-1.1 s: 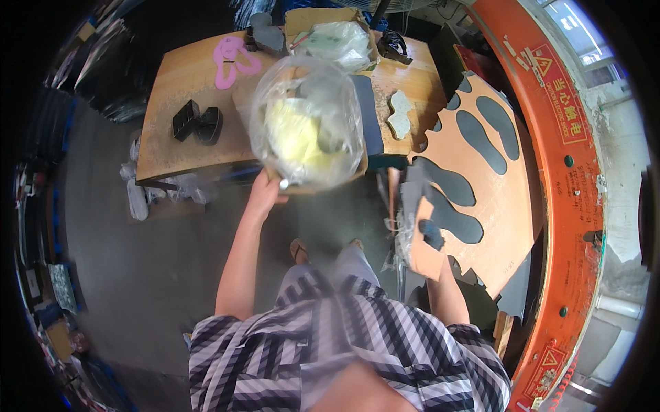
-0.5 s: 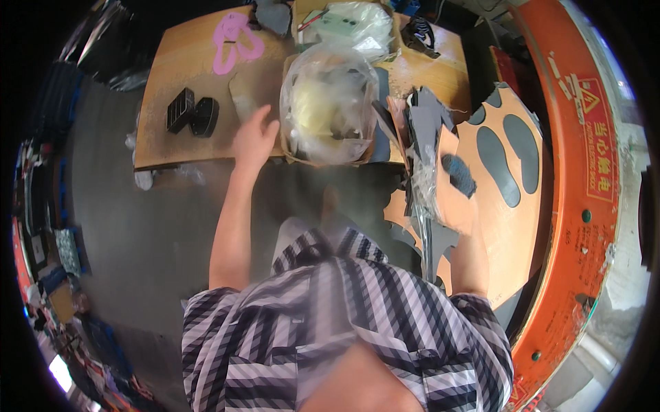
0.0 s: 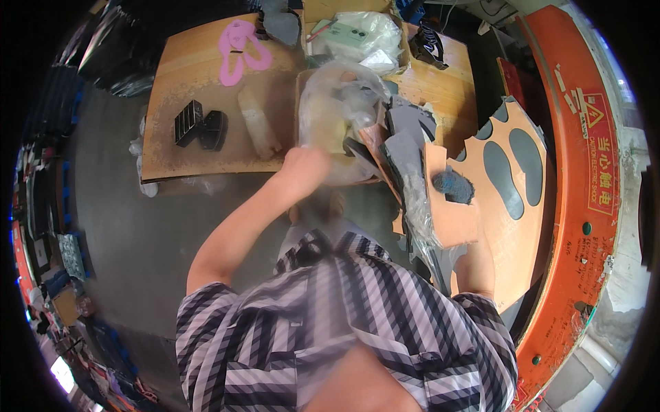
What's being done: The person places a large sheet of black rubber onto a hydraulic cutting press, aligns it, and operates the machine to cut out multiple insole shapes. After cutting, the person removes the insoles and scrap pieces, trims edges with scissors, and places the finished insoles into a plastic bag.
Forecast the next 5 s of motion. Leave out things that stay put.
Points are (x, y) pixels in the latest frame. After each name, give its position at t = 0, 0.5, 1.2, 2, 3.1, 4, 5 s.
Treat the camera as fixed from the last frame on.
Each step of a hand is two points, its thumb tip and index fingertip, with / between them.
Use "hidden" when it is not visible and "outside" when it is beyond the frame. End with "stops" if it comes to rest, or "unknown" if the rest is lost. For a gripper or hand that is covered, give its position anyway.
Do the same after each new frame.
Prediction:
clear plastic liner bag: (338, 118) (333, 118) (331, 118) (322, 132) (334, 132) stops
bundle of orange and gray rubber scraps: (423, 180) (378, 153) (359, 134) (355, 135) (346, 117) (343, 130) (336, 132)
left hand: (317, 169)/(322, 165) (310, 180)/(315, 178) (310, 190)/(314, 187) (330, 218)/(323, 209) (332, 164)/(330, 160) (321, 79)/(324, 77) (300, 167)/(291, 158)
right hand: (439, 196)/(427, 195) (390, 159)/(380, 161) (363, 135)/(363, 136) (351, 132)/(354, 130) (354, 137)/(357, 132) (326, 142)/(328, 140) (366, 178)/(366, 173)

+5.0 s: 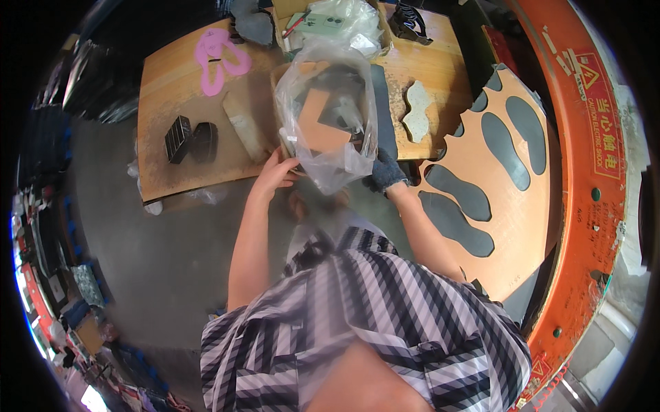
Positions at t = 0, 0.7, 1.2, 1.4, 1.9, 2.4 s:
small cardboard box: (325, 126) (278, 217) (326, 202) (361, 145) (319, 127) (351, 151)
clear plastic liner bag: (326, 118) (274, 217) (330, 197) (366, 143) (312, 128) (344, 150)
bundle of orange and gray rubber scraps: (328, 115) (284, 222) (332, 199) (368, 143) hidden hidden
left hand: (296, 156)/(286, 149) (274, 263)/(275, 252) (317, 232)/(314, 222) (346, 179)/(343, 169) (362, 95)/(366, 93) (371, 156)/(385, 152)
right hand: (366, 158)/(366, 153) (353, 251)/(350, 239) (388, 249)/(387, 243) (416, 244)/(415, 240) (414, 272)/(414, 273) (470, 259)/(472, 249)

